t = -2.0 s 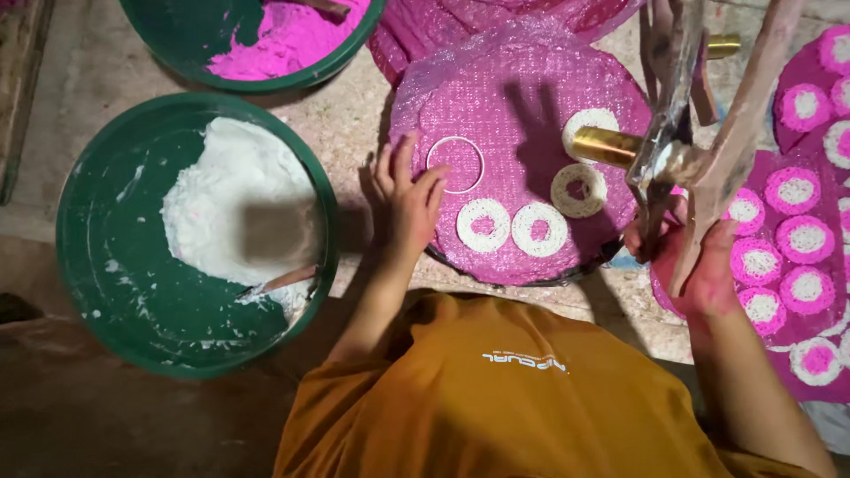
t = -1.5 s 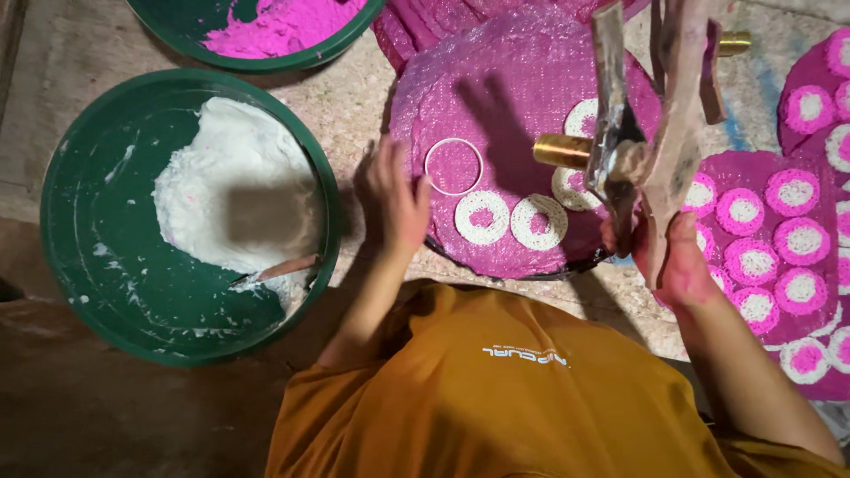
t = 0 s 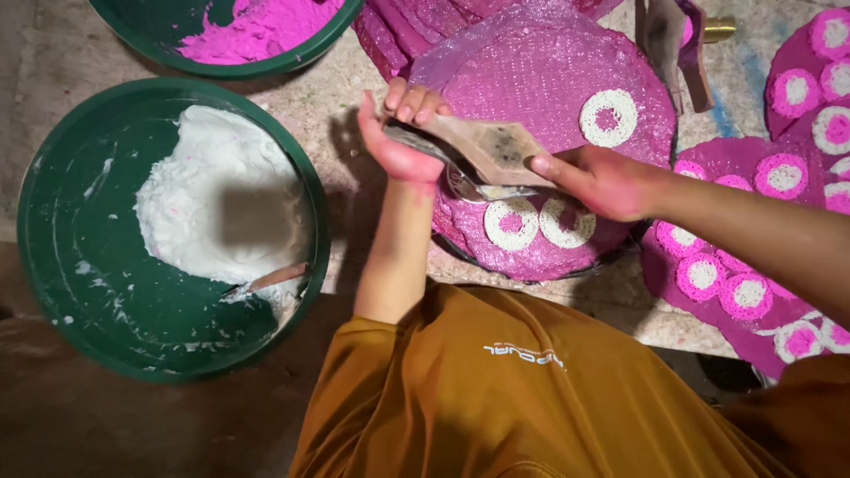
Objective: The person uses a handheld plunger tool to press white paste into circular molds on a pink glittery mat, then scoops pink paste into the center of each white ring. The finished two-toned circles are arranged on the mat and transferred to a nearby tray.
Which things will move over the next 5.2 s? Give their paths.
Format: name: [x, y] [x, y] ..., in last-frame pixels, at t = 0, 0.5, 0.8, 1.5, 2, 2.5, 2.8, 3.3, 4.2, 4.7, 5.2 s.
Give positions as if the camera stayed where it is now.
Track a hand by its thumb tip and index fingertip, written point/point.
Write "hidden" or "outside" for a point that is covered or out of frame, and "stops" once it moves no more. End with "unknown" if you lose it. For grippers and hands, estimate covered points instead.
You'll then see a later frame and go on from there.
wooden plunger press with brass nozzle: [494, 153] [491, 137] [505, 155] [707, 167] [728, 175] [727, 179] [750, 203] [739, 198] [571, 131] [576, 125] [567, 148]
thin white ring mold: [471, 177] [471, 177] [471, 177] [471, 177] [511, 172] [554, 155] [569, 159] [565, 165] [543, 161] stops
left hand: [359, 93]/[391, 110] [365, 67]/[391, 87] [390, 95]/[410, 109] [463, 167]/[421, 107] [496, 204]/[494, 122] [529, 192]/[537, 100] [545, 197]/[568, 113] [562, 164]/[571, 113] [476, 42]/[490, 68] [489, 50]/[495, 77] [490, 67]/[493, 92]
right hand: [535, 163]/[543, 188] [526, 152]/[532, 154] [550, 158]/[559, 177] [746, 219]/[675, 213] [753, 232]/[687, 213] [758, 234]/[688, 212] [771, 262]/[705, 231] [767, 256]/[697, 231] [617, 141]/[618, 173] [618, 136]/[631, 152] [607, 150]/[610, 174]

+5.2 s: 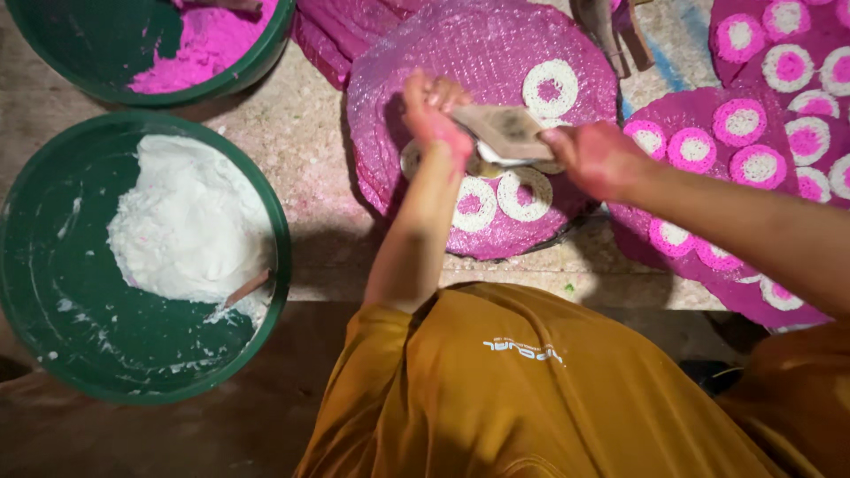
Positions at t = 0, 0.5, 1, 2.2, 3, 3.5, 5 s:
wooden plunger press with brass nozzle: [507, 135] [651, 79] [686, 127] outside outside outside outside
thin white ring mold: [486, 153] [486, 153] [482, 147] [426, 86] stops
wooden-handled spatula for white paste: [244, 291] [244, 291] [244, 291] [244, 291] [232, 308] [221, 253] [112, 254]
left hand: [419, 70]/[427, 93] [488, 160]/[473, 103] [491, 184]/[472, 94] [367, 445]/[383, 403] [7, 398]/outside [20, 334]/outside [13, 371]/outside
right hand: [542, 131]/[554, 154] [704, 108]/[666, 148] [720, 172]/[655, 180] outside/[493, 428] [214, 332]/[209, 298] [225, 271]/[211, 273] [164, 268]/[98, 263]

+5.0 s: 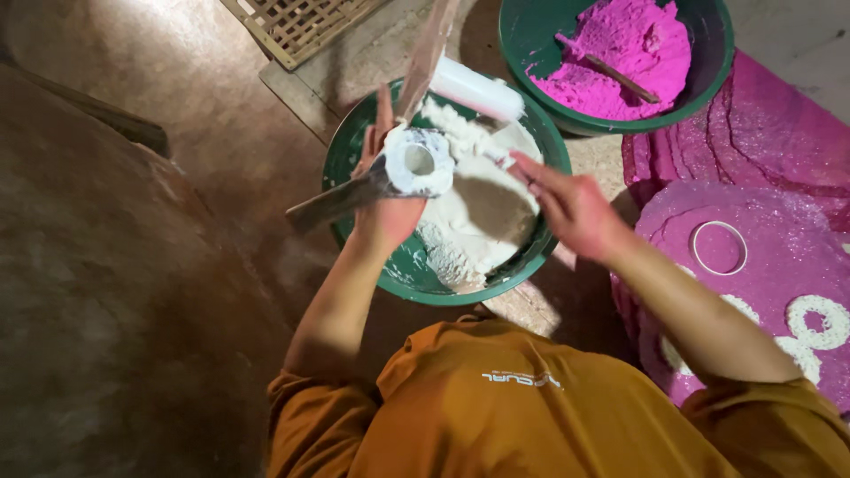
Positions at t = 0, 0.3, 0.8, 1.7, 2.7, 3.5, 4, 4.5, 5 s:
wooden plunger press with brass nozzle: [418, 153] [409, 146] [415, 147] [435, 180] [369, 147] [689, 402] outside outside outside
thin white ring mold: [719, 247] [719, 247] [719, 247] [719, 247] [719, 247] [719, 247] [719, 247] [719, 247] [722, 304]
wooden-handled spatula for white paste: [502, 157] [476, 209] [506, 171] [475, 176] [476, 244] [493, 264] stops
round tray with pink glittery mat: [744, 292] [744, 292] [744, 292] [744, 292] [744, 292] [744, 292] [744, 292] [757, 331] [772, 335]
left hand: [441, 168]/[420, 133] [426, 152]/[386, 102] [437, 163]/[374, 99] [451, 196]/[417, 133] [404, 170]/[395, 141] [690, 460]/[709, 438] [756, 286]/[767, 233] [661, 289]/[662, 269] [702, 326]/[713, 315]
right hand: [535, 193]/[517, 158] [508, 231]/[483, 198] [529, 215]/[509, 186] [498, 210]/[479, 179] [510, 263]/[486, 224] [704, 440]/[726, 432] outside/[817, 444] outside outside

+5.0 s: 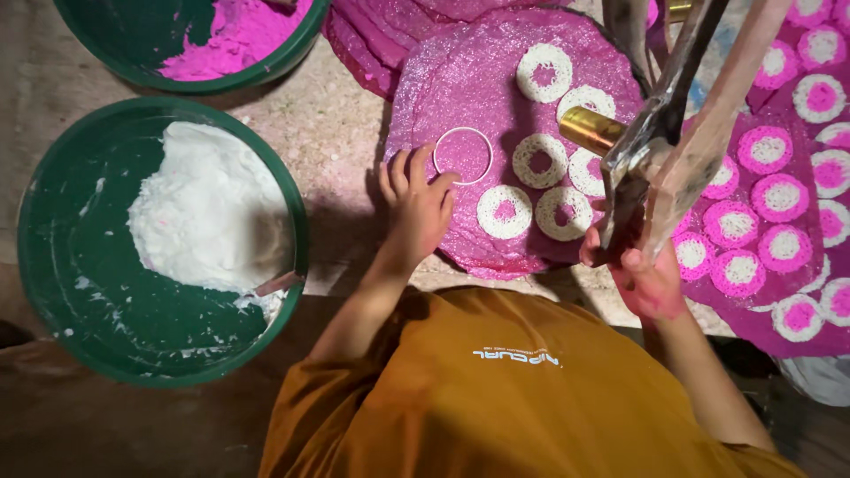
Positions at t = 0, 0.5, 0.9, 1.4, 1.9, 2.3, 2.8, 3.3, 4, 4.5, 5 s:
wooden plunger press with brass nozzle: [661, 162] [540, 167] [501, 147] [481, 152] [457, 142] [515, 136] [659, 143] [706, 167] [536, 283] [419, 427] [123, 406]
thin white ring mold: [462, 155] [459, 174] [459, 174] [459, 174] [459, 174] [459, 174] [459, 174] [476, 153] [488, 109] stops
wooden-handled spatula for white paste: [271, 285] [271, 285] [271, 285] [271, 285] [271, 285] [271, 285] [271, 285] [271, 285] [271, 285] [271, 285] [248, 297]
left hand: [455, 193]/[455, 177] [441, 142]/[438, 105] [352, 87]/[400, 99] [354, 102]/[390, 116] [326, 85]/[366, 103] [388, 94]/[425, 90] [458, 208]/[431, 142] [479, 188]/[457, 102] [509, 309]/[553, 284] [391, 406]/[402, 387] [64, 377]/[139, 356]
right hand: [632, 256]/[612, 204] [578, 221]/[548, 234] [549, 143]/[565, 199] [517, 154]/[552, 191] [494, 153]/[515, 173] [568, 139]/[588, 169] [701, 192]/[634, 205] [743, 224]/[672, 217] [577, 332]/[608, 274] [488, 436]/[504, 378] [302, 352]/[302, 309]

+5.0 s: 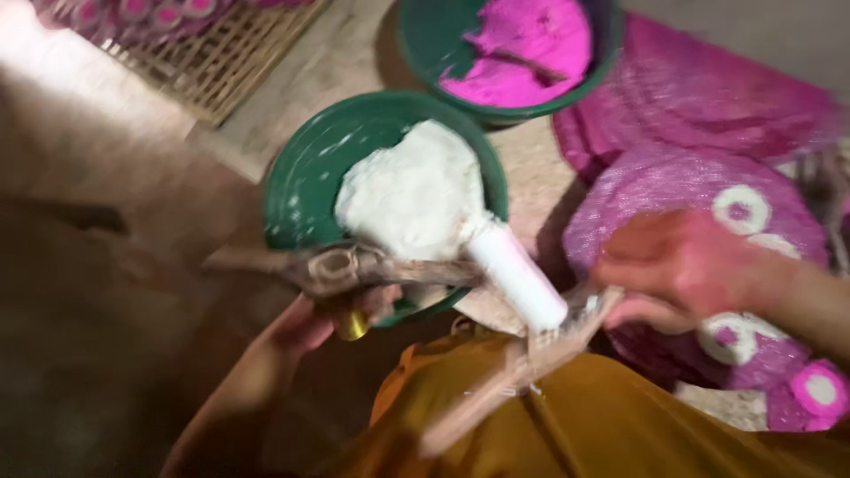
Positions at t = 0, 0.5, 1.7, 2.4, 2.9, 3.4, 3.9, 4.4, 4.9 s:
wooden plunger press with brass nozzle: [412, 285] [263, 237] [291, 217] [374, 220] [347, 217] [364, 216] [314, 192] [308, 171] [559, 245]
wooden-handled spatula for white paste: [436, 260] [401, 263] [473, 257] [425, 219] [407, 217] [399, 226] [411, 237] [422, 245] [426, 249]
left hand: [378, 242]/[419, 257] [296, 231]/[257, 207] [308, 204]/[271, 181] [409, 232]/[392, 189] [379, 216]/[353, 177] [386, 221]/[368, 184] [345, 191]/[291, 148] [335, 183]/[278, 144] [516, 298]/[539, 266]
right hand: [598, 317]/[604, 284] [410, 262]/[417, 249] [524, 251]/[475, 246] [497, 230]/[468, 215] [494, 227]/[473, 208] [444, 230]/[417, 211] [455, 260]/[430, 232] [441, 259]/[418, 232] [661, 182]/[588, 132]

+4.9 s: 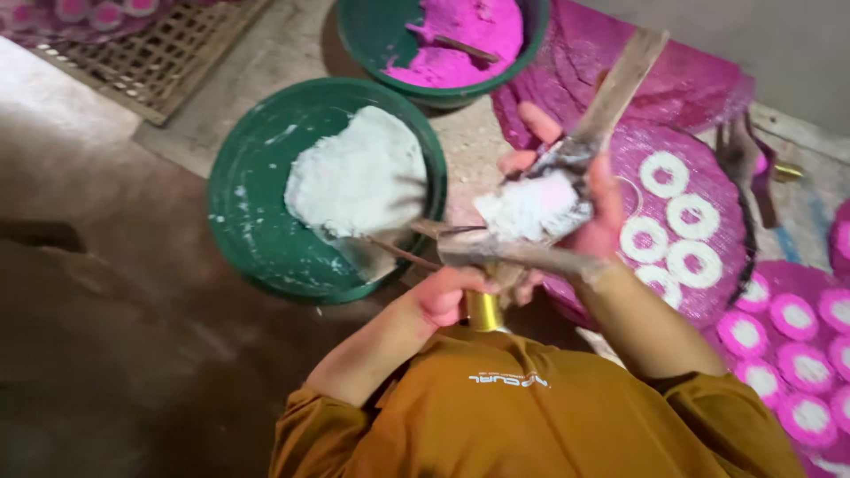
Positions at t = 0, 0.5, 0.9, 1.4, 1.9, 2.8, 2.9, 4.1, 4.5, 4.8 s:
wooden plunger press with brass nozzle: [525, 232] [601, 341] [662, 305] [832, 332] [799, 295] [754, 275] [769, 271] [682, 224] [695, 232] [678, 218]
round tray with pink glittery mat: [644, 226] [644, 226] [644, 226] [624, 237] [628, 217] [618, 240] [626, 240] [672, 232] stops
left hand: [487, 287]/[508, 254] [604, 360]/[612, 334] [626, 326]/[674, 293] [555, 169]/[553, 166] [538, 244]/[531, 233] [523, 185]/[533, 168] [528, 190]/[537, 167] [598, 126]/[618, 138] [616, 141]/[634, 150] [618, 120]/[628, 135]
right hand: [614, 164]/[545, 120] [637, 363]/[656, 355] [695, 399]/[644, 355] [769, 391]/[752, 341] [753, 366]/[737, 324] [808, 347]/[709, 312] [815, 347]/[719, 309] [726, 260]/[694, 293] [729, 260]/[715, 293] [712, 250]/[695, 268]

